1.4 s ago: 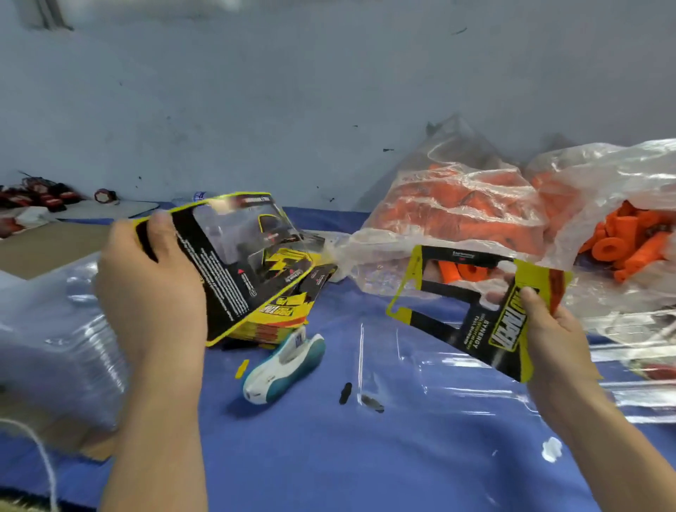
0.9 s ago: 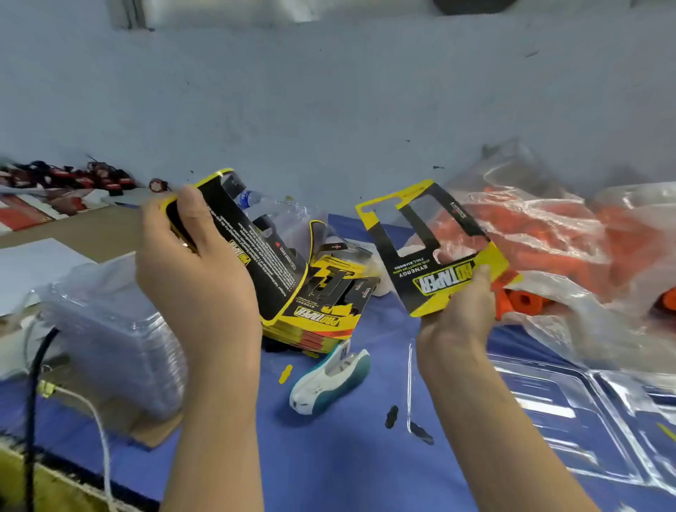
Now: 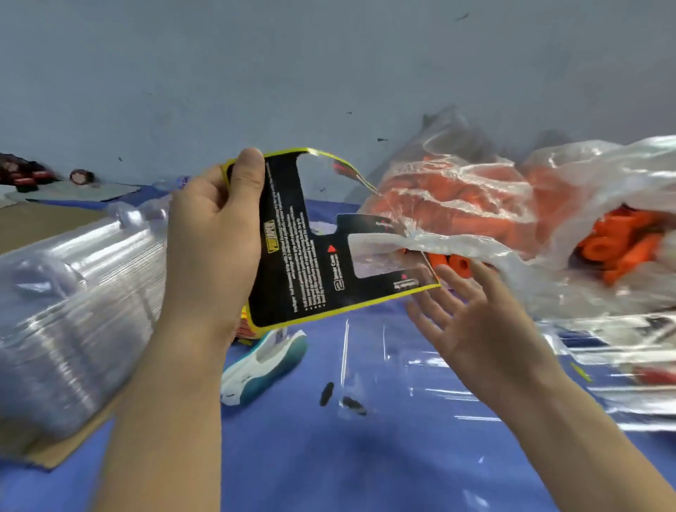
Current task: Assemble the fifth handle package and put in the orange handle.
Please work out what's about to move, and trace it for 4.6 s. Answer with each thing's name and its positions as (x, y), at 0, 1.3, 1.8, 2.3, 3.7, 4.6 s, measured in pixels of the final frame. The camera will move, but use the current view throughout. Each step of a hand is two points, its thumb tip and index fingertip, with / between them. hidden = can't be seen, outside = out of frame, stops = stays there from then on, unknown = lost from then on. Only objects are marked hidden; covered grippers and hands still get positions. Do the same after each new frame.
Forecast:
black and yellow backing card: (317, 241) (403, 347) (411, 348) (431, 363) stops
clear plastic clamshell: (539, 369) (519, 365) (521, 366) (527, 376) (521, 372) (521, 371)
left hand: (251, 148)/(266, 198) (356, 280)/(346, 298) (359, 279)/(345, 300) (380, 293)/(370, 305) (353, 322)/(362, 310) (348, 361)/(362, 327)
right hand: (466, 256)/(429, 260) (538, 378)/(524, 358) (540, 377)/(524, 355) (536, 374)/(515, 346) (534, 384)/(510, 362) (533, 382)/(507, 362)

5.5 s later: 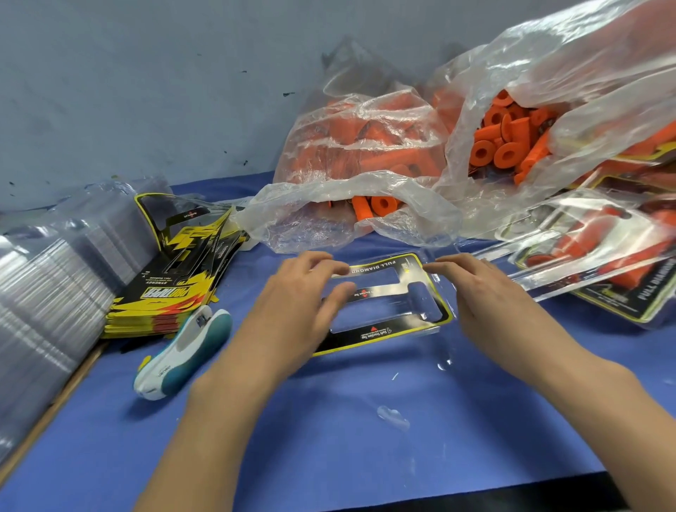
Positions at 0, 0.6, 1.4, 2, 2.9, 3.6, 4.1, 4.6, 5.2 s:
black and yellow backing card: (370, 304) (351, 308) (348, 306) (352, 309) stops
clear plastic clamshell: (456, 290) (460, 287) (458, 285) (471, 279) (475, 279) (457, 282) stops
orange handle grip: hidden hidden hidden hidden (320, 180) (308, 218) (325, 196) (340, 197) (331, 188)
left hand: (350, 284)/(352, 269) (453, 333)/(446, 310) (424, 303)/(415, 274) (371, 198)/(364, 199) (301, 164)/(294, 169) (256, 203)/(279, 208) (335, 209)/(327, 200) (342, 221)/(335, 225) (343, 219)/(333, 217)
right hand: (470, 293)/(422, 257) (467, 297)/(431, 252) (457, 266)/(433, 236) (444, 216)/(428, 191) (411, 222)/(398, 189) (353, 210)/(329, 219) (336, 210)/(335, 197) (349, 223)/(345, 212) (342, 225)/(358, 217)

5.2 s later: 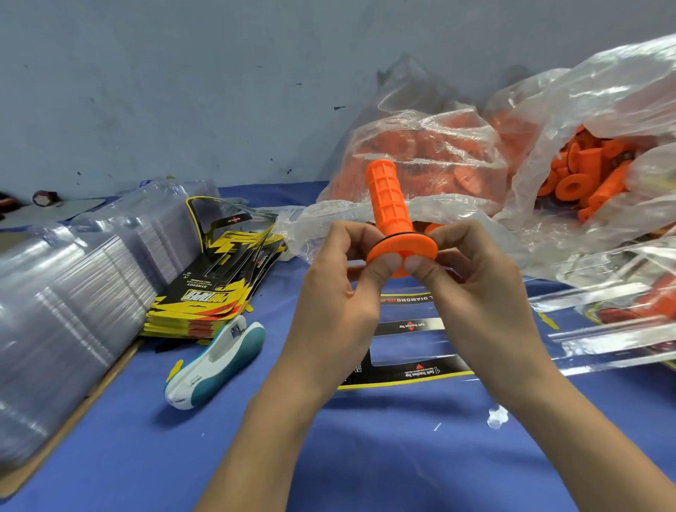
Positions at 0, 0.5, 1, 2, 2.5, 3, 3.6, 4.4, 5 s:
orange handle grip: (393, 216) (395, 233) (412, 225) (415, 251) (433, 251) (390, 283) (397, 301) (396, 310) (395, 303)
left hand: (402, 251)/(393, 248) (390, 259)/(387, 255) (391, 246)/(389, 236) (378, 233)/(372, 221) (377, 244)/(383, 260) (345, 262)/(344, 295) (351, 281)/(342, 321) (353, 292)/(348, 311) (328, 281)/(328, 298)
right hand: (400, 256)/(420, 251) (397, 268)/(408, 261) (401, 253)/(410, 235) (458, 232)/(454, 219) (474, 228)/(456, 237) (465, 298)/(458, 287) (461, 315)/(456, 307) (455, 313)/(457, 310) (482, 286)/(460, 275)

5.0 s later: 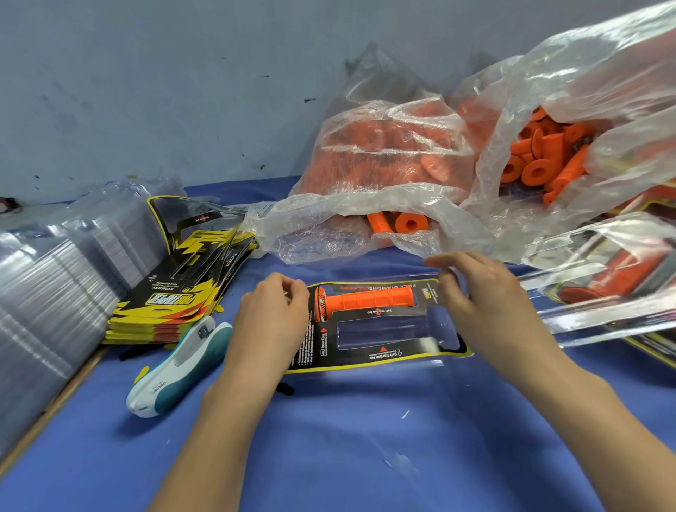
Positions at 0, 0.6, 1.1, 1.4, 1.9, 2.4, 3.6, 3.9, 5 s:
clear plastic clamshell: (475, 311) (487, 307) (488, 314) (513, 306) (565, 291) (516, 302) (449, 301) (449, 301) (472, 294)
orange handle grip: hidden hidden hidden hidden (532, 162) (578, 133) (316, 186) (308, 187) (367, 244)
left hand: (295, 276)/(297, 293) (310, 251)/(318, 269) (560, 175)/(581, 168) (545, 177)/(544, 185) (544, 174)/(534, 173) (587, 112)/(589, 100) (240, 174)/(282, 168) (313, 176)/(305, 154) (385, 259)/(379, 223)
right hand: (446, 273)/(426, 264) (513, 227)/(499, 208) (605, 193)/(593, 185) (621, 189)/(595, 184) (641, 182)/(617, 179) (630, 171)/(597, 173) (359, 202)/(343, 202) (347, 213)/(342, 207) (447, 238)/(435, 231)

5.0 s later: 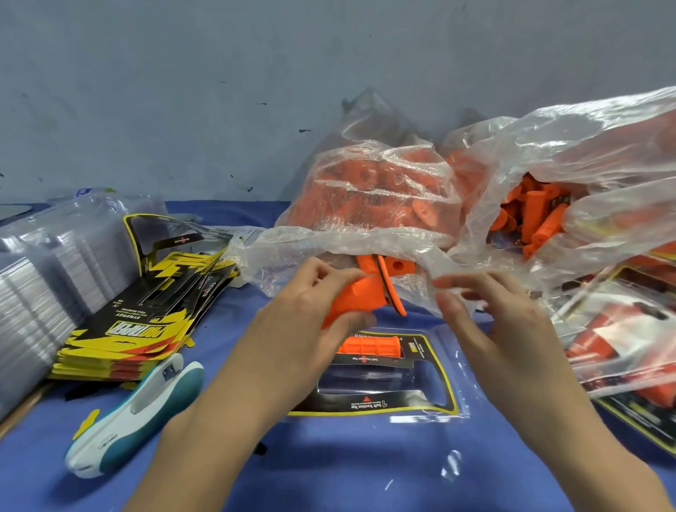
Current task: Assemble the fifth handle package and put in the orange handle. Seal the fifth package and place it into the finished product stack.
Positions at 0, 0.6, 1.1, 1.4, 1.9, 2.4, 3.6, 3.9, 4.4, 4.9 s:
black and yellow backing card: (354, 375) (354, 375) (354, 375) (354, 375) (340, 379) stops
clear plastic clamshell: (470, 364) (472, 364) (472, 365) (474, 365) (460, 371) (450, 368) (387, 385) (340, 382) (346, 384) (348, 388)
orange handle grip: (359, 346) (359, 346) (359, 346) (359, 346) (359, 346) (359, 346) (359, 346) (342, 348) (353, 347) (353, 354)
orange handle grip: (359, 293) (401, 364) (399, 376) (397, 383) (380, 382) (379, 390) (375, 401) (374, 399) (380, 396) (397, 396)
left hand: (379, 314)/(374, 274) (425, 371)/(421, 335) (424, 380)/(421, 347) (399, 352)/(401, 335) (281, 349)/(283, 326) (259, 356)/(265, 334) (245, 369)/(242, 390) (243, 376)/(238, 399) (335, 376)/(332, 374) (376, 430)/(376, 431)
right hand: (442, 296)/(430, 287) (450, 345)/(435, 322) (433, 365)/(424, 336) (440, 356)/(428, 333) (329, 453)/(333, 423) (348, 462)/(342, 440) (502, 374)/(510, 367) (396, 455)/(396, 430) (450, 462)/(404, 423) (457, 444)/(439, 435)

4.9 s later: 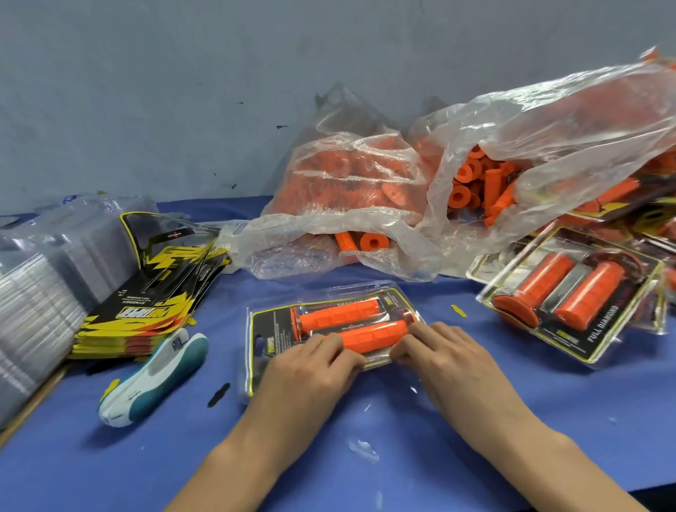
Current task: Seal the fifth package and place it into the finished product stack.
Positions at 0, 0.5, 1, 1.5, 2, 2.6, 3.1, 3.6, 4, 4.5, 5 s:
black and yellow backing card: (330, 338) (354, 340) (363, 359) (347, 341) (343, 336) (365, 337) (389, 336) (398, 344) (396, 350) (397, 350) (354, 339)
clear plastic clamshell: (330, 335) (354, 337) (363, 359) (351, 341) (347, 334) (369, 329) (393, 331) (401, 341) (397, 348) (399, 348) (356, 340)
orange handle grip: (336, 317) (354, 317) (343, 333) (326, 332) (326, 335) (340, 319) (355, 323) (357, 331) (357, 339) (359, 342) (333, 336)
orange handle grip: (370, 338) (397, 327) (388, 324) (361, 309) (336, 305) (378, 344) (388, 343) (398, 352) (400, 357) (408, 349) (369, 324)
left hand: (355, 365)/(354, 367) (338, 377)/(332, 381) (310, 385)/(319, 376) (324, 393)/(329, 383) (352, 378)/(350, 382) (359, 364)/(356, 372) (333, 377)/(339, 374) (314, 375)/(321, 370) (308, 360)/(308, 368) (307, 362)/(308, 370) (334, 389)/(331, 386)
right hand: (422, 374)/(405, 366) (419, 352)/(415, 347) (449, 342)/(405, 329) (374, 401)/(365, 406) (364, 400)/(372, 400) (416, 376)/(408, 345) (424, 373)/(422, 370) (383, 391)/(382, 397) (397, 403)/(394, 403) (335, 432)/(352, 418) (363, 393)/(364, 398)

